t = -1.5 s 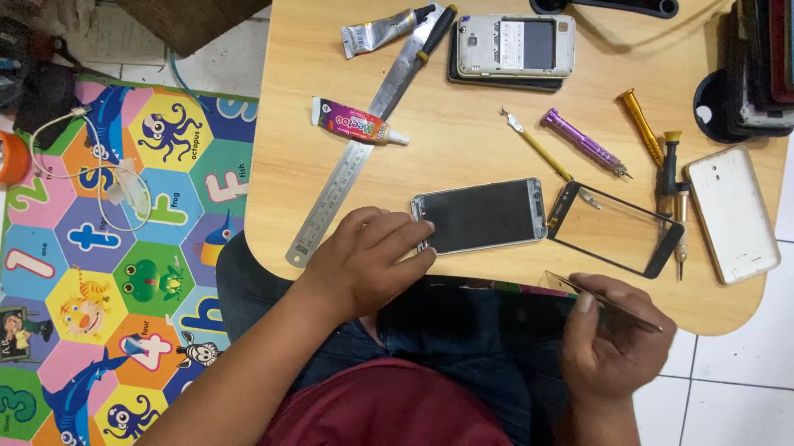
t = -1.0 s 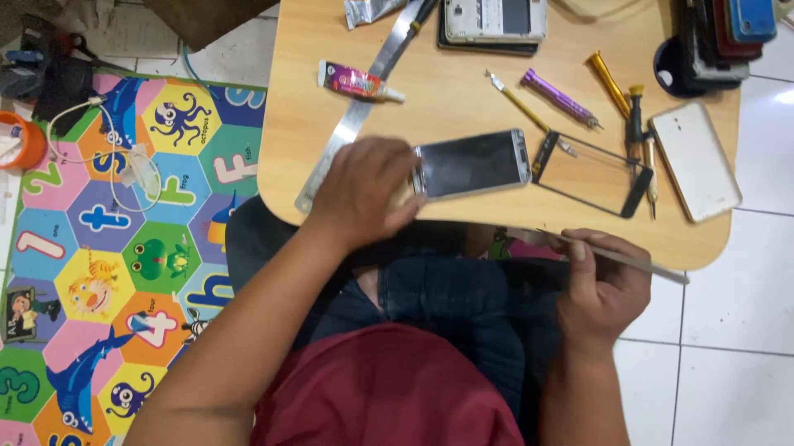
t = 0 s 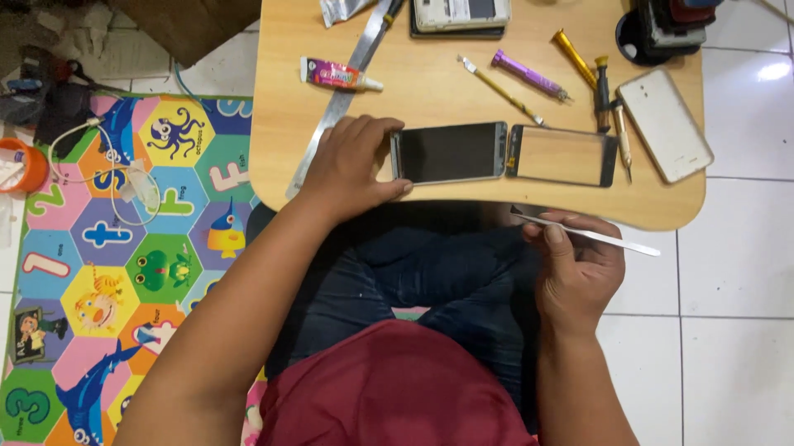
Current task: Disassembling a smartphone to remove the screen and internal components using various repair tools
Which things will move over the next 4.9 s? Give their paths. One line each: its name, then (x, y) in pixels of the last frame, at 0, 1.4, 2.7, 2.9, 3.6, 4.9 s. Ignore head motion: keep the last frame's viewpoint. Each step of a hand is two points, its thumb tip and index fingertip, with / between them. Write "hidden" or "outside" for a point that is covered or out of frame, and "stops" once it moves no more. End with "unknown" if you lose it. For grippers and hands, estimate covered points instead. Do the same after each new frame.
metal tweezers: (586, 233) (574, 189) (443, 112) (438, 105) (438, 105) (548, 184)
left hand: (402, 189)/(400, 125) (385, 145)/(401, 127) (414, 184)/(415, 130) (411, 197)/(416, 131) (409, 201)/(418, 135) (400, 202)/(419, 129)
right hand: (555, 225)/(573, 223) (540, 188)/(560, 179) (467, 116)/(461, 113) (492, 105)/(486, 89) (502, 110)/(501, 111) (548, 202)/(576, 146)

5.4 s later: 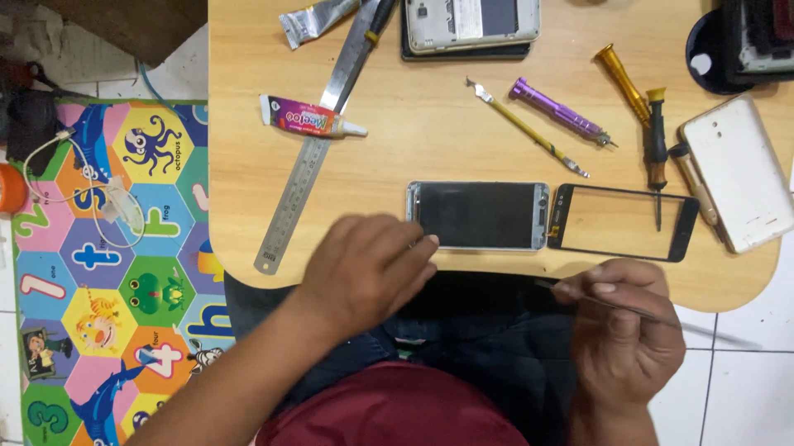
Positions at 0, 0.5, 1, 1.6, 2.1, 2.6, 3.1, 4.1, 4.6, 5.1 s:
smartphone with exposed dark display: (478, 216) (490, 232) (475, 218) (476, 221) (474, 226) (481, 229) stops
metal tweezers: (645, 315) (560, 263) (539, 222) (541, 232) (535, 238) (554, 246) (509, 224) (510, 232) (508, 166) (531, 173)
black-framed touchscreen glass: (623, 223) (624, 250) (622, 200) (625, 214) stops
left hand: (431, 264)/(432, 237) (438, 270)/(434, 252) (432, 259)/(430, 248) (425, 189)/(420, 190) (424, 182)/(414, 190) (426, 194)/(419, 197) (415, 215)/(423, 206) (416, 225)/(416, 210) stops
right hand: (620, 307)/(605, 291) (507, 273)/(516, 257) (490, 235)/(493, 227) (495, 236)/(494, 233) (491, 242)/(491, 240) (504, 253)/(510, 234) (470, 213)/(472, 209) (471, 211)/(460, 213) (476, 190)/(467, 193) (485, 193)/(479, 189)

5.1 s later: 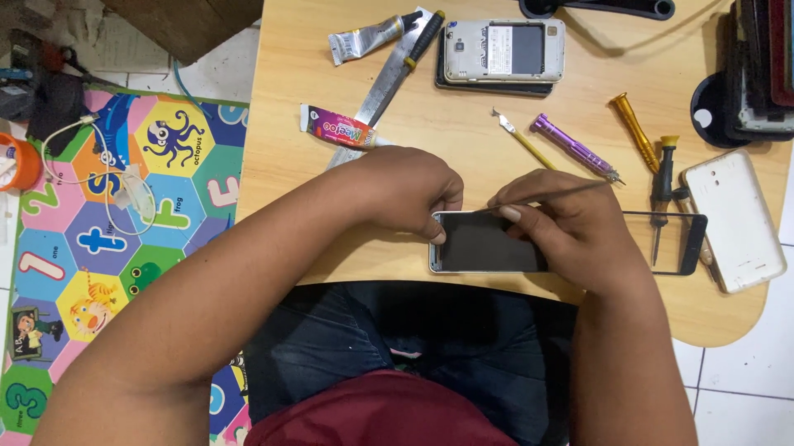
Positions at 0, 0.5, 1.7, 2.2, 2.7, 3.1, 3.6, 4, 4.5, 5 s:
metal tweezers: (548, 197) (553, 256) (536, 231) (514, 173) (603, 229) (622, 351) (549, 346) (558, 342) (551, 339) (540, 355)
left hand: (433, 237)/(437, 220) (445, 227)/(446, 215) (440, 230)/(437, 222) (439, 233)/(434, 223) (444, 231)/(471, 191) (437, 280)/(443, 259) (460, 324)/(461, 309) (462, 327)/(460, 314) (461, 333)/(462, 326) (467, 351)/(459, 342)
right hand: (504, 211)/(499, 207) (507, 237)/(507, 233) (503, 220)/(493, 227) (494, 201)/(489, 203) (598, 258)/(624, 164) (602, 337)/(564, 306) (500, 344)/(503, 326) (509, 345)/(516, 328) (501, 345)/(506, 328) (490, 361)/(492, 345)

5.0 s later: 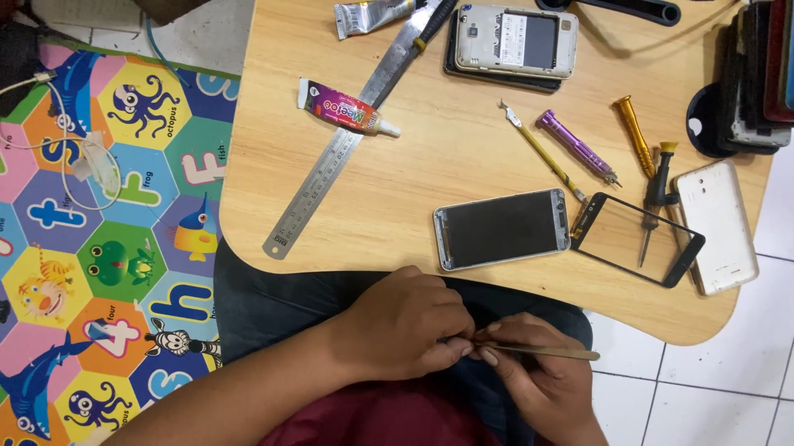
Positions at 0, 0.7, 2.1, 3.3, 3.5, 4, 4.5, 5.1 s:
metal tweezers: (533, 348) (518, 325) (546, 329) (519, 305) (516, 332) (507, 342) (501, 340) (494, 343)
left hand: (467, 345)/(460, 337) (450, 343)/(454, 341) (447, 276)/(464, 211) (448, 277)/(455, 212) (451, 277)/(459, 212) (449, 278)/(458, 214) (461, 276)/(469, 209) (455, 271)/(464, 218)
right hand: (484, 353)/(487, 338) (484, 348)/(486, 323) (514, 323)/(529, 313) (505, 309)/(502, 302) (494, 322)/(494, 312) (491, 328)/(496, 331) (485, 318)/(492, 324) (477, 319)/(484, 318)

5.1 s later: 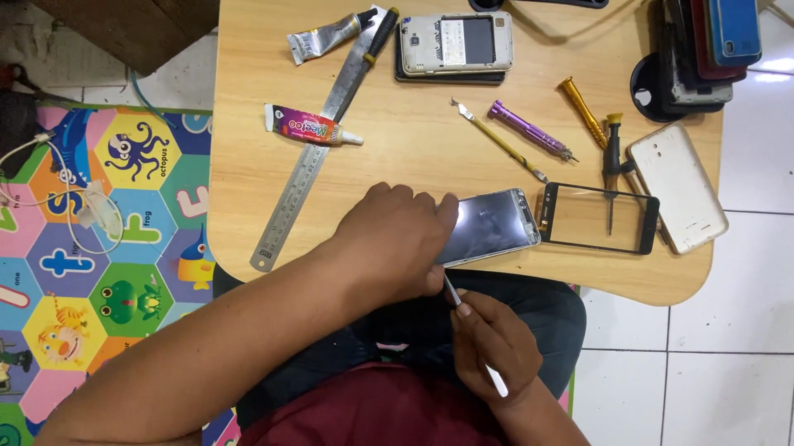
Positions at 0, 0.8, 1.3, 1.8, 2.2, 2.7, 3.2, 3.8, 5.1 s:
smartphone with exposed dark display: (479, 229) (473, 231) (475, 226) (471, 220) (469, 213) (470, 216) (473, 213) stops
metal tweezers: (474, 331) (467, 338) (471, 336) (473, 346) (490, 276) (483, 270) (504, 255) (498, 252) (517, 238)
left hand: (431, 267)/(433, 215) (438, 266)/(447, 221) (442, 272)/(450, 220) (448, 249)/(466, 188) (453, 228)/(463, 187) (451, 238)/(467, 191) (456, 230)/(470, 187) (469, 248)/(474, 184) (467, 250)/(467, 189)
right hand: (458, 310)/(460, 306) (447, 312)/(450, 306) (451, 310)/(452, 304) (456, 343)/(467, 340) (519, 311)/(497, 270) (515, 317)/(490, 269) (530, 308)/(517, 255) (507, 286)/(507, 255) (549, 262)/(531, 242)

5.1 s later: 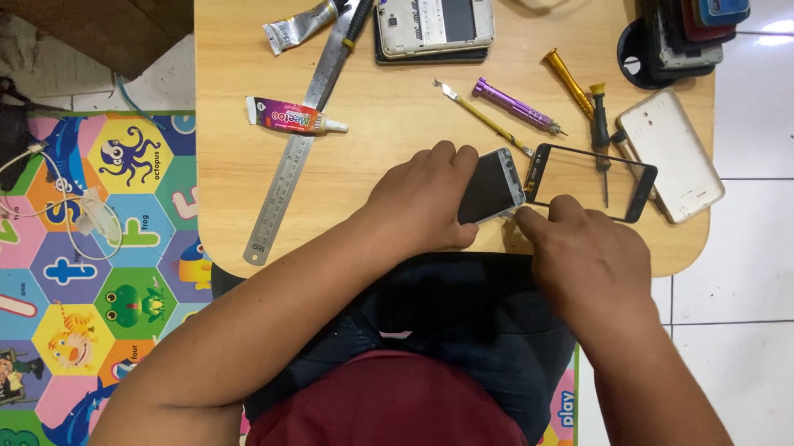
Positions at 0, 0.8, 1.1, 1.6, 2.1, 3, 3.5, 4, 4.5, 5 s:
smartphone with exposed dark display: (469, 191) (480, 184) (480, 183) (465, 189) (459, 189) (457, 195) (453, 192) (451, 195) (452, 197) (452, 190)
metal tweezers: (514, 217) (533, 233) (535, 230) (506, 215) (499, 222) (497, 225) (461, 234) (487, 223) (481, 227) (477, 224)
left hand: (464, 232)/(461, 171) (489, 213)/(461, 168) (502, 208)/(462, 170) (491, 215)/(462, 171) (459, 218)/(458, 165) (418, 240)/(425, 171) (418, 241)/(421, 165) (418, 241)/(422, 171) stops
right hand: (547, 238)/(529, 220) (540, 232)/(516, 197) (549, 236)/(519, 200) (541, 248)/(508, 212) (533, 240)/(503, 219) (531, 235)/(506, 217) (495, 251)/(461, 229) (512, 239)/(494, 213) (508, 234)/(486, 217) (509, 234)/(483, 212)

